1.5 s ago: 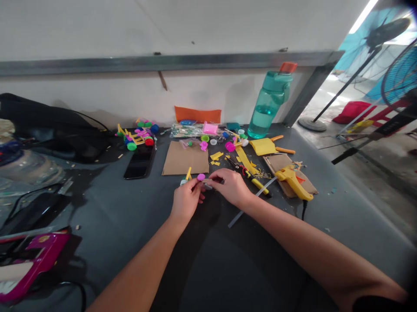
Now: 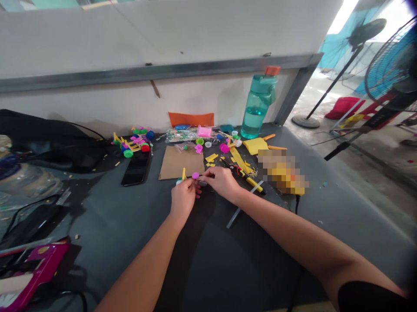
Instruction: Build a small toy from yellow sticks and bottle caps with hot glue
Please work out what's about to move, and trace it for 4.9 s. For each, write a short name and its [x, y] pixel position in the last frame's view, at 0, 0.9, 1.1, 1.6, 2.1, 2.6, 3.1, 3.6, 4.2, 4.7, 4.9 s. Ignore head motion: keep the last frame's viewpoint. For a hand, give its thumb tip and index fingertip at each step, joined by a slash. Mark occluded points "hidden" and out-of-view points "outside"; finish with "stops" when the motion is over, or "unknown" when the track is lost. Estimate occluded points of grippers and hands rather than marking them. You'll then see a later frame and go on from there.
right hand: [202, 178]/[203, 179] [204, 180]/[200, 174] [204, 178]/[200, 172] [201, 177]/[200, 178] [202, 177]/[200, 177] [203, 175]/[200, 176] [206, 182]/[203, 169] [208, 180]/[206, 176] stops

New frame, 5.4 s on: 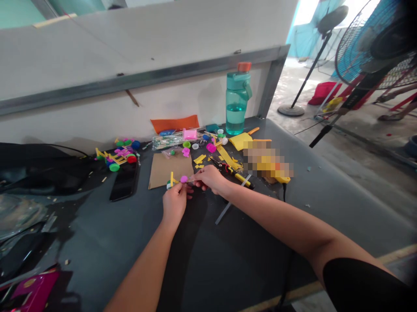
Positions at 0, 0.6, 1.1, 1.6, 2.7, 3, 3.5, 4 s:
yellow stick toy with bottle-cap wheels: [179, 181] [178, 182] [177, 181] [180, 174] [184, 185] [185, 187] [185, 187] [170, 166]
left hand: [187, 185]/[192, 186] [186, 186]/[191, 184] [185, 187]/[190, 184] [177, 187]/[177, 178] [163, 184]/[162, 181] [169, 186]/[169, 182] [166, 186]/[169, 182] [154, 191]/[147, 182]
right hand: [192, 178]/[195, 181] [194, 173]/[196, 177] [194, 186]/[191, 176] [192, 176]/[197, 176] [197, 184]/[200, 183] [201, 188]/[197, 182] [198, 187]/[196, 184] [184, 170]/[186, 166]

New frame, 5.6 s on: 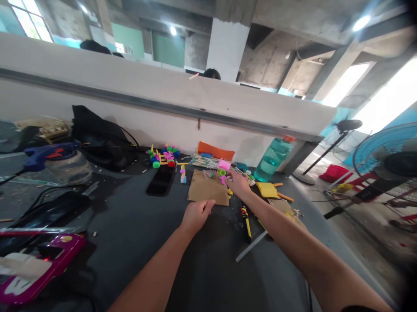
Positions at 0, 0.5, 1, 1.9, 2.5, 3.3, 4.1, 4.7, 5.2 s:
lump of pink clay: [223, 179] [227, 177] [223, 210] [224, 212] [225, 211] [223, 210] [229, 213] [223, 180] [221, 180]
left hand: [213, 202]/[209, 214] [211, 201]/[207, 211] [224, 207]/[225, 211] [227, 210]/[225, 216] [227, 211]/[222, 213] [223, 205]/[223, 211] [226, 208]/[222, 210] [217, 205]/[213, 218] [216, 205]/[214, 218]
right hand: [225, 180]/[227, 176] [226, 180]/[226, 176] [226, 214]/[221, 208] [227, 215]/[225, 213] [228, 213]/[227, 212] [232, 207]/[227, 205] [226, 217]/[224, 210] [223, 181]/[223, 180] [223, 181]/[223, 173]

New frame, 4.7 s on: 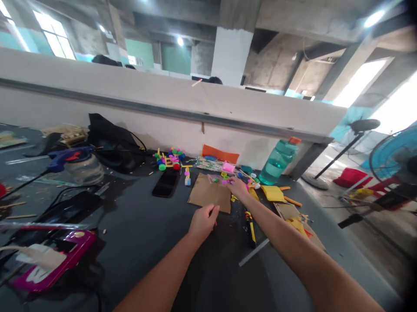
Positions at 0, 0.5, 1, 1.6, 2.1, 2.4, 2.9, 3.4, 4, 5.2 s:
left hand: [219, 207]/[216, 220] [219, 207]/[216, 219] [224, 207]/[225, 214] [225, 208]/[226, 217] [230, 212]/[230, 215] [229, 211]/[229, 222] [229, 212]/[229, 219] [228, 209]/[228, 219] [225, 207]/[225, 214] [226, 210]/[223, 207]
right hand: [226, 183]/[226, 182] [226, 183]/[226, 175] [231, 215]/[223, 208] [231, 213]/[228, 210] [230, 219]/[226, 215] [227, 221]/[227, 210] [229, 219]/[230, 216] [230, 217]/[228, 217] [234, 217]/[230, 207] [235, 210]/[233, 213]

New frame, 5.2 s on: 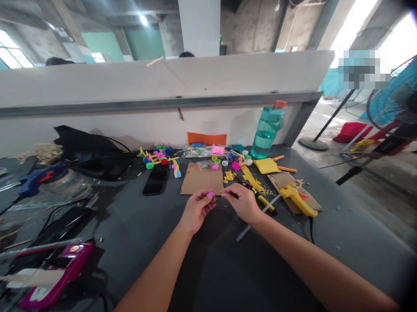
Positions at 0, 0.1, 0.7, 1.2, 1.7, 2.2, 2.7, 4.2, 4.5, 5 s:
small pink clay ball: [211, 195] [212, 196] [218, 199] [217, 198] [221, 199] [218, 199] hidden hidden hidden hidden
left hand: [213, 195]/[212, 192] [213, 195]/[213, 195] [216, 197]/[217, 197] [214, 193]/[217, 202] [220, 199]/[218, 200] [212, 194]/[211, 192] [213, 196]/[217, 195] stops
right hand: [223, 193]/[222, 196] [222, 195]/[222, 198] [220, 199]/[215, 199] [220, 200]/[215, 198] [221, 201]/[219, 202] [218, 201]/[219, 202] [225, 174]/[225, 175] [219, 164]/[218, 160] [215, 166]/[215, 162] [214, 168]/[211, 159]

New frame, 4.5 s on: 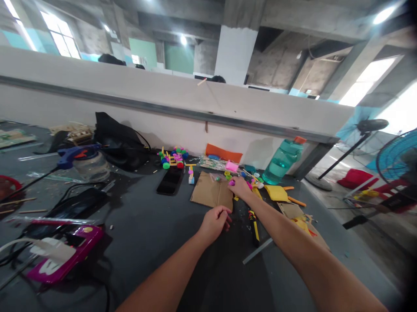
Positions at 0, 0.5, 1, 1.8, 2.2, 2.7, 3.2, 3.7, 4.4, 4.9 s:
left hand: [230, 213]/[231, 214] [230, 212]/[231, 213] [226, 203]/[224, 209] [212, 199]/[231, 198] [211, 197]/[231, 197] [212, 197]/[234, 199] [221, 200]/[227, 198] [227, 205]/[226, 210] [224, 201]/[222, 208] [230, 208]/[225, 207]
right hand: [228, 181]/[229, 177] [228, 183]/[227, 173] [227, 206]/[224, 198] [208, 248]/[212, 210] [208, 263]/[212, 212] [215, 239]/[218, 205] [239, 204]/[232, 203] [235, 205]/[232, 202] stops

